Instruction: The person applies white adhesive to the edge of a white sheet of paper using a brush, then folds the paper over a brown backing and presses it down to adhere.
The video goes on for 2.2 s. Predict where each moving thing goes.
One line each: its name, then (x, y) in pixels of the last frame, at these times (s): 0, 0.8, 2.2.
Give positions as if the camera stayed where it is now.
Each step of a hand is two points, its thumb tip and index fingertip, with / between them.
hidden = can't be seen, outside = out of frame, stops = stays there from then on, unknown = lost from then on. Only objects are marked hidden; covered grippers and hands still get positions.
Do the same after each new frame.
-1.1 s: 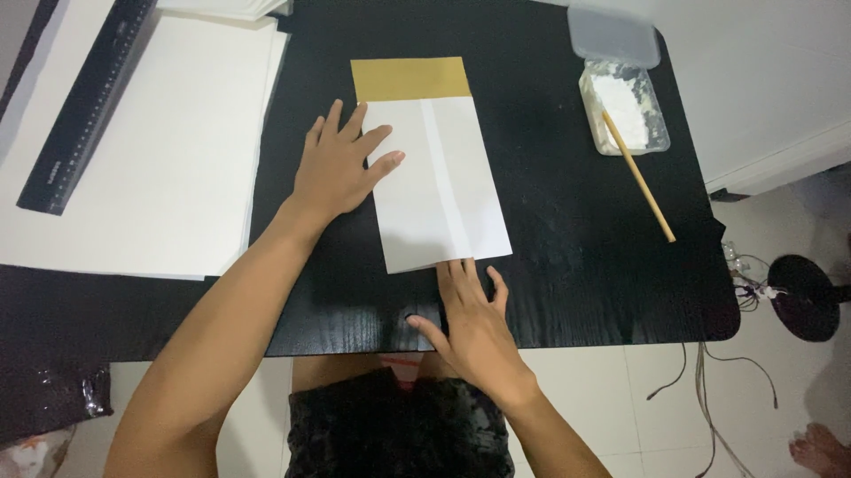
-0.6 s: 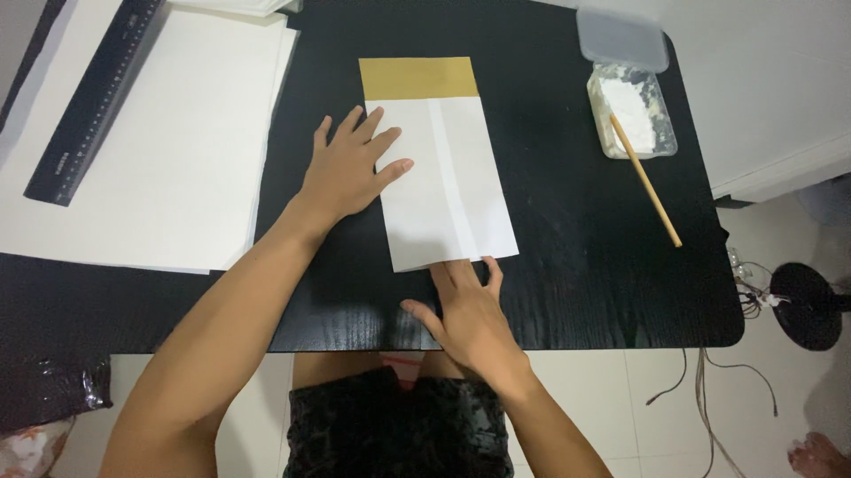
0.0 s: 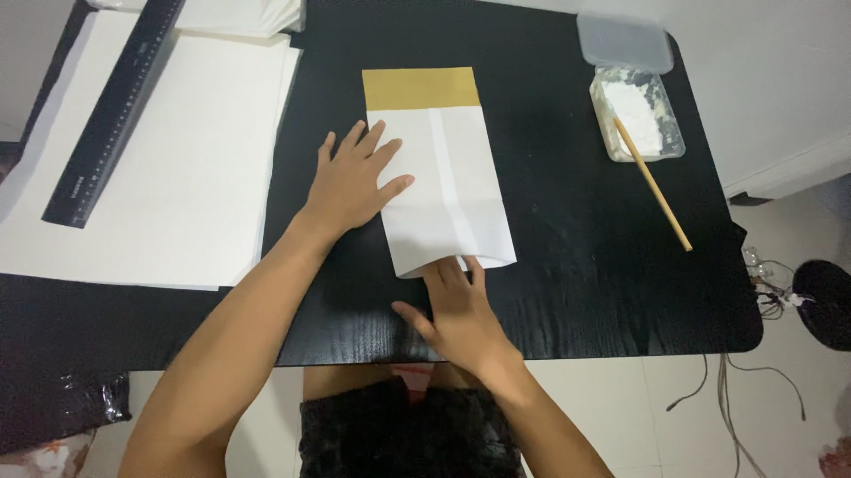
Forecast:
left hand: (410, 175)/(398, 144) (442, 209)/(445, 204) (398, 181)/(372, 202)
right hand: (393, 307)/(415, 254) (389, 305)/(407, 274) (401, 301)/(408, 261)

